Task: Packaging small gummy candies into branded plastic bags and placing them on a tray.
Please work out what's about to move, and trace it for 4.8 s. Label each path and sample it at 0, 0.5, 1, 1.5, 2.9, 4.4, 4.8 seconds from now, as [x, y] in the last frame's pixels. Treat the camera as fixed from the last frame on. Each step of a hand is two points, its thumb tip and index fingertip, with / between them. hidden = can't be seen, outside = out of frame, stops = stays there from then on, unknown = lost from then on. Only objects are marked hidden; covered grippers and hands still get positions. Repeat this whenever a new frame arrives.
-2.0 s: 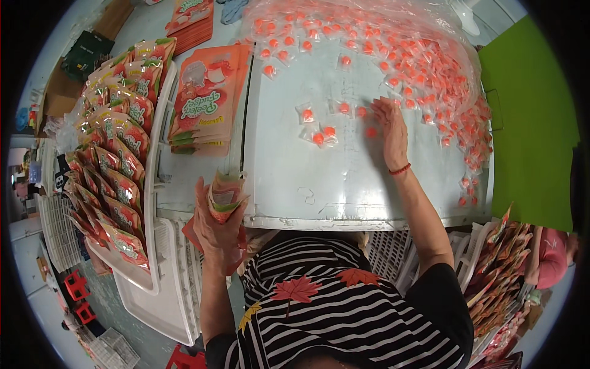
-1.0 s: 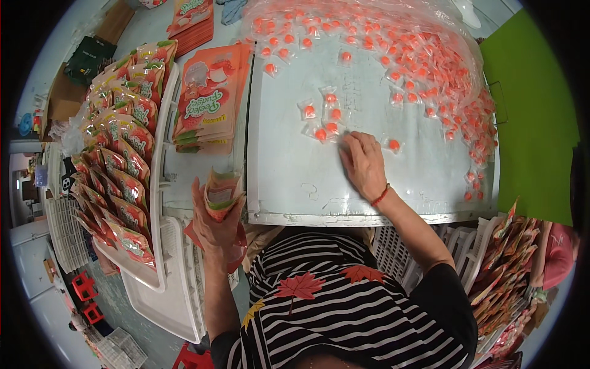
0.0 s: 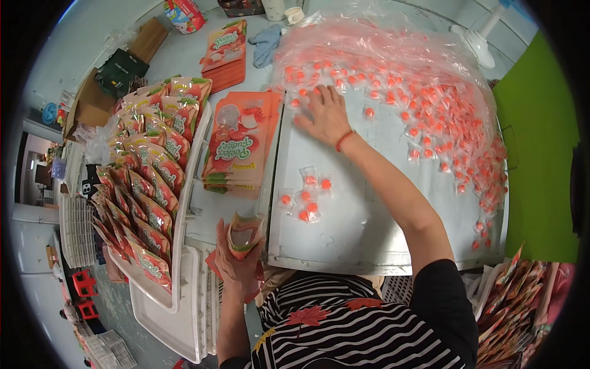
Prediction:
Peeled Fudge candy pouch: [242, 244] [242, 244] [236, 245] [240, 240] [236, 243] [265, 215] [272, 200]
bunch of wrapped red gummies: [312, 100] [336, 121] [340, 133] [321, 151] [300, 167] stops
bunch of wrapped red gummies: hidden hidden hidden hidden [368, 116] [344, 139] [305, 154]
left hand: [259, 242]/[219, 220] [257, 242]/[220, 219] [253, 242]/[214, 221] [257, 240]/[218, 216] [255, 243]/[214, 220] [297, 234]/[239, 192] [303, 206]/[255, 177]
right hand: [300, 118]/[307, 95] [322, 136]/[322, 121] [382, 115]/[379, 109] [304, 158]/[309, 140] [404, 95]/[396, 96] [329, 146]/[331, 139] [304, 134]/[299, 135]

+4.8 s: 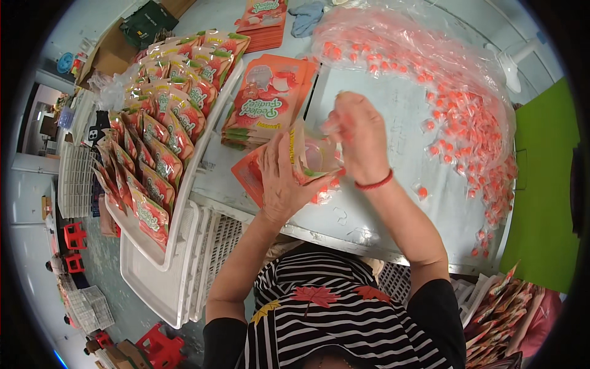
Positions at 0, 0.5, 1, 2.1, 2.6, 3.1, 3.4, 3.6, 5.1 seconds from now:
Peeled Fudge candy pouch: [297, 161] [294, 161] [272, 161] [287, 165] [291, 160] [291, 159] [256, 168] [235, 175] [301, 158]
bunch of wrapped red gummies: [324, 189] [324, 189] [324, 189] [346, 175] [336, 129] [314, 140] hidden hidden hidden
bunch of wrapped red gummies: [330, 135] [330, 135] [330, 135] [330, 135] [330, 135] [330, 135] [330, 135] [327, 129] [358, 144]
bunch of wrapped red gummies: [337, 123] [320, 143] hidden hidden hidden hidden hidden hidden hidden
left hand: [324, 175]/[287, 132] [329, 170]/[297, 130] [303, 169]/[247, 132] [318, 182]/[267, 138] [324, 172]/[288, 134] [325, 168]/[289, 131] [290, 178]/[224, 147] [266, 182]/[198, 163] [330, 176]/[282, 132]
right hand: [346, 100]/[340, 101] [313, 135]/[318, 132] [344, 131]/[345, 113] [330, 184]/[337, 166] [350, 97]/[345, 113] [330, 118]/[310, 117] [379, 122]/[381, 113] [341, 123]/[347, 108] [347, 140]/[352, 142]

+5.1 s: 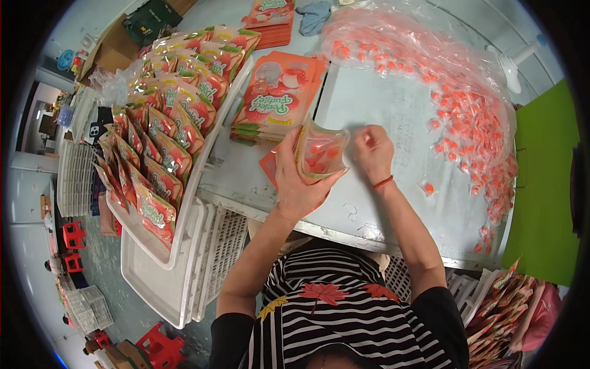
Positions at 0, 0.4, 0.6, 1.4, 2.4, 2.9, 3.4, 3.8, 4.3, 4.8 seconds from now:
Peeled Fudge candy pouch: [312, 155] [311, 150] [307, 153] [320, 170] [318, 178] [321, 188] [312, 177] [262, 152] [119, 214] [125, 202]
bunch of wrapped red gummies: [366, 141] [357, 120] hidden hidden hidden hidden hidden hidden hidden hidden
left hand: [339, 172]/[293, 129] [345, 163]/[308, 125] [340, 158]/[305, 125] [302, 138]/[310, 138] [299, 160]/[308, 153] [298, 163]/[306, 159] [293, 156]/[295, 154] [298, 201]/[222, 161] [143, 212]/[117, 220] [128, 204]/[116, 200]
right hand: [353, 138]/[359, 140] [336, 122]/[342, 111] [321, 147]/[329, 134] [338, 169]/[346, 160] [332, 174]/[335, 152] [333, 177]/[340, 170] [335, 176]/[339, 167] [255, 166]/[258, 160] [181, 216]/[180, 208] [289, 193]/[286, 191]

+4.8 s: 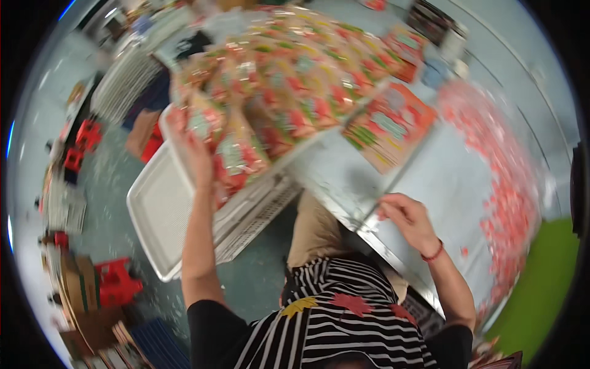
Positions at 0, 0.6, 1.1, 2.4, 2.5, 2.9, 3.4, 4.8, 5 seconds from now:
Peeled Fudge candy pouch: [203, 125] [215, 124] stops
Peeled Fudge candy pouch: [391, 122] [391, 122] [397, 121] [402, 128] [403, 130] [408, 135] [411, 141] [415, 209] [417, 196]
Peeled Fudge candy pouch: hidden hidden hidden [406, 112] [409, 113] [410, 113] [411, 118] [414, 129] [414, 129]
left hand: [205, 128]/[192, 117] [369, 141]/[384, 132] [378, 139]/[380, 135] [406, 169]/[398, 160] [411, 174]/[406, 165] [404, 166]/[409, 154] [414, 178]/[424, 162] [434, 243]/[461, 219] [429, 221]/[449, 197]
right hand: [390, 207]/[384, 203] [396, 225]/[389, 223] [391, 226]/[386, 223] [413, 167]/[408, 166] [411, 171]/[409, 171] [415, 174]/[411, 176] [416, 183]/[417, 183] [432, 230]/[430, 215] [448, 222]/[444, 213]

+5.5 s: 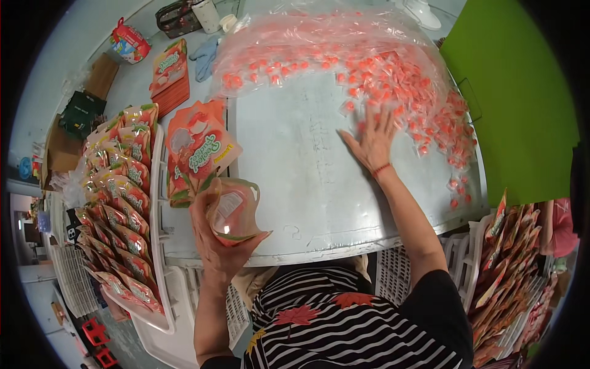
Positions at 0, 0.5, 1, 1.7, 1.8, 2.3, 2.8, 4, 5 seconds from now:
Peeled Fudge candy pouch: [230, 212] [219, 223] [203, 232] [202, 227] [202, 228] [200, 225] [197, 231] stops
bunch of wrapped red gummies: [376, 115] [320, 135] [319, 154] [279, 175] [268, 184] [250, 196] stops
bunch of wrapped red gummies: hidden hidden hidden hidden hidden [336, 98] [270, 173] stops
bunch of wrapped red gummies: hidden hidden hidden hidden hidden hidden hidden [327, 74] [327, 102]
left hand: [261, 234]/[205, 193] [248, 239]/[193, 207] [234, 245]/[172, 220] [233, 242]/[172, 219] [232, 242]/[170, 219] [228, 241]/[170, 217] [225, 244]/[168, 221] stops
right hand: [344, 133]/[370, 105] [307, 147]/[311, 127] [391, 132]/[379, 124] [261, 188]/[259, 166] [253, 196]/[250, 173] [342, 97]/[342, 86] [386, 92]/[377, 87] [308, 75]/[320, 61] [362, 72]/[358, 67]

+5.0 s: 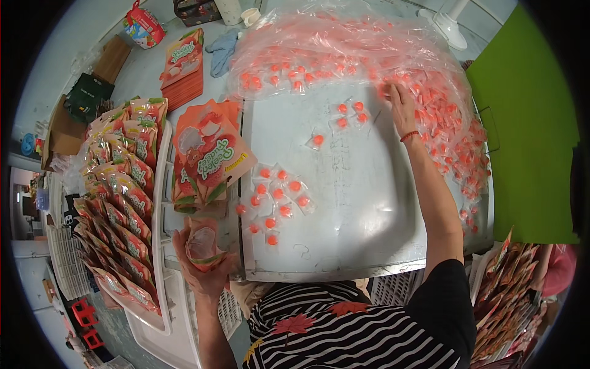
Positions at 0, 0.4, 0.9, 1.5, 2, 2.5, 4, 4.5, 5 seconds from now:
Peeled Fudge candy pouch: [203, 244] [201, 245] [206, 240] [228, 219] [236, 210] [242, 203] [196, 204] [211, 228] [235, 216]
bunch of wrapped red gummies: [263, 214] [263, 214] [263, 214] [263, 214] [263, 214] [263, 214] [263, 214] [279, 200] [274, 200]
bunch of wrapped red gummies: [347, 116] [347, 116] [346, 116] [312, 158] [293, 155] [290, 177] hidden hidden hidden
left hand: [232, 256]/[174, 233] [229, 258]/[172, 235] [232, 254]/[174, 230] [260, 236]/[207, 203] [282, 212]/[228, 176] [282, 203]/[234, 168] [247, 215]/[166, 190] [246, 236]/[176, 217] [280, 218]/[237, 183]
right hand: [388, 89]/[384, 82] [383, 109]/[377, 99] [338, 113]/[348, 94] [295, 172]/[296, 151] [287, 128]/[290, 144] [284, 156]/[281, 155] [271, 204]/[275, 172] [266, 201]/[270, 190] [271, 182]/[279, 179]

